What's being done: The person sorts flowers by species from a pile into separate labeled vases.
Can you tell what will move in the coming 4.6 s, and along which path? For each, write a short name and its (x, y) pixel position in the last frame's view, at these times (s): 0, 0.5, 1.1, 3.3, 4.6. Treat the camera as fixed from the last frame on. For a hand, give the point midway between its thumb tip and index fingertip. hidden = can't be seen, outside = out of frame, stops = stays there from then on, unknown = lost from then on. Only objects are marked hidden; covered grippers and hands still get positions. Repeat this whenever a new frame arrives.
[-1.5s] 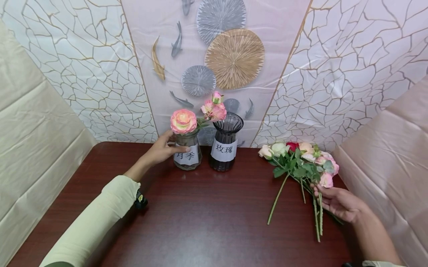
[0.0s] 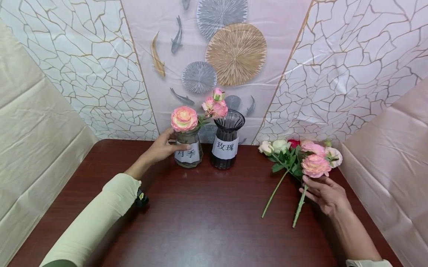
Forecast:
pink flower stem with two blooms: (315, 166) (316, 168) (313, 165) hidden (310, 155)
pale blush flower stem with green bud: (328, 159) (333, 163) (324, 156) (318, 166) (318, 166)

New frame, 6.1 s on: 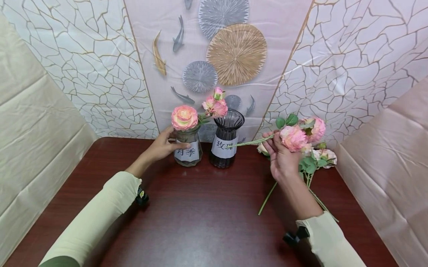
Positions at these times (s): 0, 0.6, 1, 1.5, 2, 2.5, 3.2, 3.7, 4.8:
pink flower stem with two blooms: (294, 136) (283, 131) (273, 127) (259, 124) (246, 122) (229, 122) (217, 119) (208, 116) (201, 119)
right hand: (280, 130) (270, 123) (260, 119) (249, 116) (238, 116) (224, 120) (211, 119) (205, 126) (201, 134)

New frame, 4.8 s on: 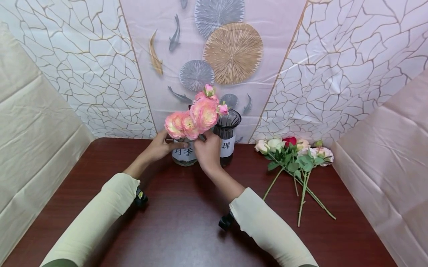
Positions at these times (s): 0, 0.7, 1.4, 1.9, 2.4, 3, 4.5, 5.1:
pink flower stem with two blooms: (199, 119) (176, 109) (172, 104) (178, 102) stops
right hand: (198, 133) (187, 123) (181, 122) (188, 119) (199, 127) (211, 141) (259, 147) (281, 149)

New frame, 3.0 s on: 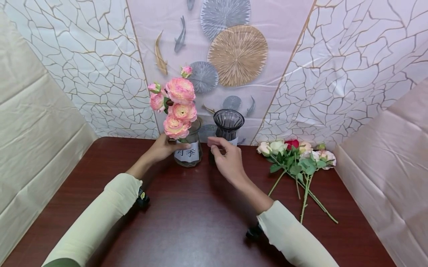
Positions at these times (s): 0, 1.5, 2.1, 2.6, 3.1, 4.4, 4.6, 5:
right hand: (214, 141) (262, 149) (284, 151) (299, 153) (312, 159) (311, 180) stops

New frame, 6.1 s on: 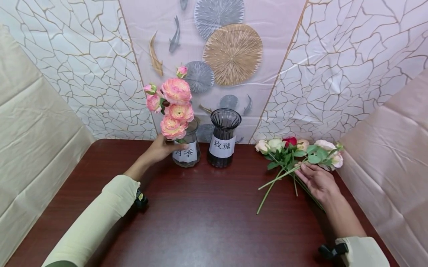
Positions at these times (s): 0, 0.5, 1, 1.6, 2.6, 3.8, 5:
pale blush flower stem with green bud: (314, 157) (313, 155) (310, 149) (307, 140) (296, 121) (273, 101) (236, 102)
right hand: (304, 164) (300, 158) (297, 152) (290, 144) (278, 125) (250, 106) (211, 113)

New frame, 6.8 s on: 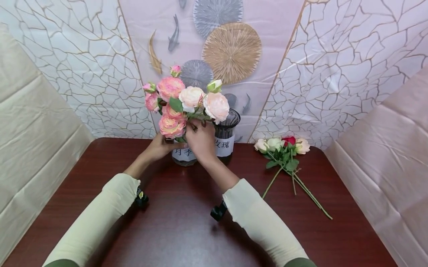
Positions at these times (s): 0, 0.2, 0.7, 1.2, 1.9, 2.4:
pale blush flower stem with green bud: (201, 106) (198, 108) (204, 107) (197, 95) (201, 91) (204, 92)
right hand: (189, 124) (187, 126) (193, 124) (188, 117) (192, 115) (197, 117)

